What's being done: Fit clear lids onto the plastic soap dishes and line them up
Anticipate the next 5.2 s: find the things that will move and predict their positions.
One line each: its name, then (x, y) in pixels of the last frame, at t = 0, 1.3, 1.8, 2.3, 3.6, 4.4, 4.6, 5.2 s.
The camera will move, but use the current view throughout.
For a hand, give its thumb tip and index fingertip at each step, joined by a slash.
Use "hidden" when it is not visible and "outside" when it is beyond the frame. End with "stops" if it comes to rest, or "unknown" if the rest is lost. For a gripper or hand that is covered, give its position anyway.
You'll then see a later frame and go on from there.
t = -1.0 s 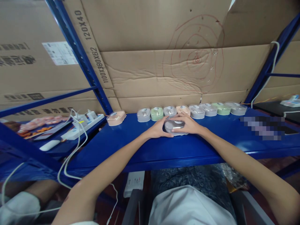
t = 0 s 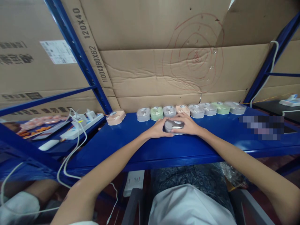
grey plastic soap dish: (175, 128) (164, 132) (126, 134) (130, 119) (130, 115) stops
clear plastic lid: (175, 124) (164, 129) (126, 131) (130, 115) (130, 112) stops
peach plastic soap dish: (116, 118) (116, 118) (116, 118) (116, 118) (117, 116) (114, 136) (134, 135) (178, 127)
clear plastic lid: (116, 115) (116, 115) (116, 115) (116, 115) (117, 113) (115, 131) (135, 131) (178, 124)
left hand: (174, 136)/(173, 119) (164, 144)/(164, 126) (124, 143)/(125, 131) (132, 125)/(130, 120) (119, 115)/(117, 114) (121, 133)/(115, 127) (135, 139)/(137, 127) (178, 136)/(180, 122)
right hand: (171, 132)/(167, 119) (179, 115)/(176, 114) (177, 117)/(174, 118) (177, 119)/(175, 121) (176, 120)/(176, 124) (175, 121)/(176, 125) (175, 122)/(175, 125) (173, 134)/(171, 119)

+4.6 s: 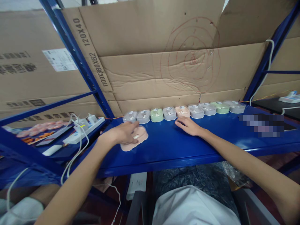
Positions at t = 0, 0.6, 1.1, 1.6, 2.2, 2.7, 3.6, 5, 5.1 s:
peach plastic soap dish: (135, 138) (178, 129) (175, 129) (176, 129) (171, 130) (166, 129) (170, 129) (174, 130) (174, 130)
clear plastic lid: (136, 134) (177, 126) (175, 126) (176, 125) (189, 113) (187, 121) (187, 122) hidden hidden
left hand: (136, 141)/(138, 129) (179, 137)/(180, 123) (176, 139)/(176, 120) (176, 140)/(176, 118) (170, 139)/(168, 126) (165, 138)/(163, 126) (169, 138)/(169, 125) (170, 140)/(171, 129) (170, 140)/(171, 128)
right hand: (175, 123)/(175, 126) (174, 135)/(171, 120) (173, 136)/(171, 121) (174, 133)/(172, 121) (187, 119)/(186, 112) (189, 129)/(183, 118) (190, 130)/(184, 119) (175, 138)/(169, 128) (175, 137)/(169, 129)

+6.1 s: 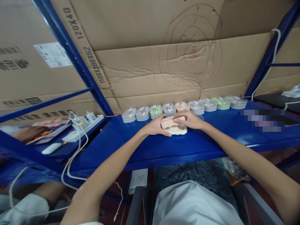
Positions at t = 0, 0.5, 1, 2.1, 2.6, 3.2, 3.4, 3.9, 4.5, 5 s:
peach plastic soap dish: (172, 122) (175, 112) (171, 129) (169, 135) (169, 135) (174, 119) (174, 118) (170, 122) (169, 125) (169, 125)
clear plastic lid: hidden hidden hidden (195, 117) (195, 117) (195, 117) (195, 117) (195, 117) (195, 117) (188, 118)
cream soap dish base: (177, 130) (172, 126) (164, 123) (164, 122) (165, 122) (166, 126) (168, 128) (169, 129) hidden hidden
left hand: (171, 136)/(169, 117) (170, 135)/(169, 116) (162, 130)/(165, 120) (160, 125)/(164, 119) (160, 125)/(164, 120) (160, 126)/(165, 120) (161, 126)/(165, 120) (167, 123)/(168, 117) (168, 132)/(169, 120) (167, 134)/(169, 121)
right hand: (174, 122)/(173, 121) (180, 108)/(188, 116) (176, 125)/(175, 126) (175, 146)/(167, 130) (175, 145)/(168, 131) (177, 126)/(176, 118) (176, 124)/(175, 116) (173, 130)/(170, 122) (178, 124)/(174, 115) (186, 125)/(183, 117)

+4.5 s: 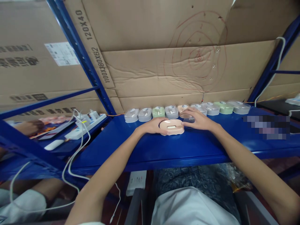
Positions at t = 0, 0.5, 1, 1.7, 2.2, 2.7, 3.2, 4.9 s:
clear plastic lid: (189, 119) (190, 120) (191, 117) (176, 123) (176, 124) (175, 124) (175, 125) hidden
left hand: (170, 134)/(171, 122) (169, 135)/(172, 123) (171, 136)/(172, 121) (174, 136)/(174, 117) (175, 136)/(174, 120) (175, 136)/(174, 119) (176, 137)/(177, 118) unknown
right hand: (180, 126)/(177, 117) (188, 128)/(185, 119) (189, 123)/(186, 113) (175, 131)/(169, 120) (175, 132)/(168, 120) (174, 133)/(168, 121) (174, 135)/(168, 121) (231, 106)/(237, 99)

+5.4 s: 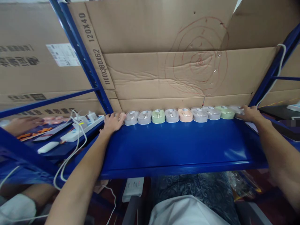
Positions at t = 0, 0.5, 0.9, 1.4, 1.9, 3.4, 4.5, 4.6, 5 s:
grey plastic soap dish: (239, 112) (240, 112) (246, 105) (216, 124) (210, 126) (178, 134) stops
clear plastic lid: (239, 109) (240, 110) (246, 103) (216, 122) (211, 124) (179, 131) (197, 123) stops
right hand: (233, 113)/(240, 109) (236, 112)/(244, 108) (243, 106)/(252, 102) (216, 127)/(218, 120) (210, 132)/(210, 121) (178, 141)/(175, 124) (197, 129)/(193, 121) (197, 130)/(193, 121) (200, 131)/(193, 120)

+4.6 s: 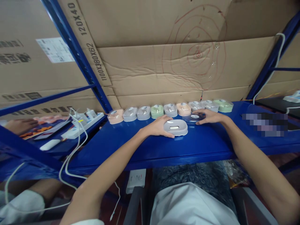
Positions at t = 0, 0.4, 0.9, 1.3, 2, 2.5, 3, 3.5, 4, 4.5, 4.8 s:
grey plastic soap dish: (176, 128) (175, 128) (176, 127) (176, 127) (176, 125) (176, 116) (183, 130) (178, 138) stops
cream soap dish base: hidden hidden hidden hidden (178, 132) (173, 126) (170, 122) stops
left hand: (175, 139)/(175, 121) (175, 138)/(174, 120) (176, 137)/(175, 119) (173, 137)/(177, 120) (173, 137)/(175, 116) (173, 135)/(170, 110) (170, 129)/(169, 121) (171, 125)/(170, 120) (167, 128)/(169, 115) (166, 130)/(169, 117) (167, 130)/(169, 117)
right hand: (196, 124)/(191, 115) (198, 125)/(191, 115) (188, 120)/(183, 108) (176, 135)/(171, 126) (176, 128)/(172, 123) (181, 116)/(179, 117) (189, 133)/(184, 130) (184, 147)/(177, 140) (184, 149)/(177, 129) stops

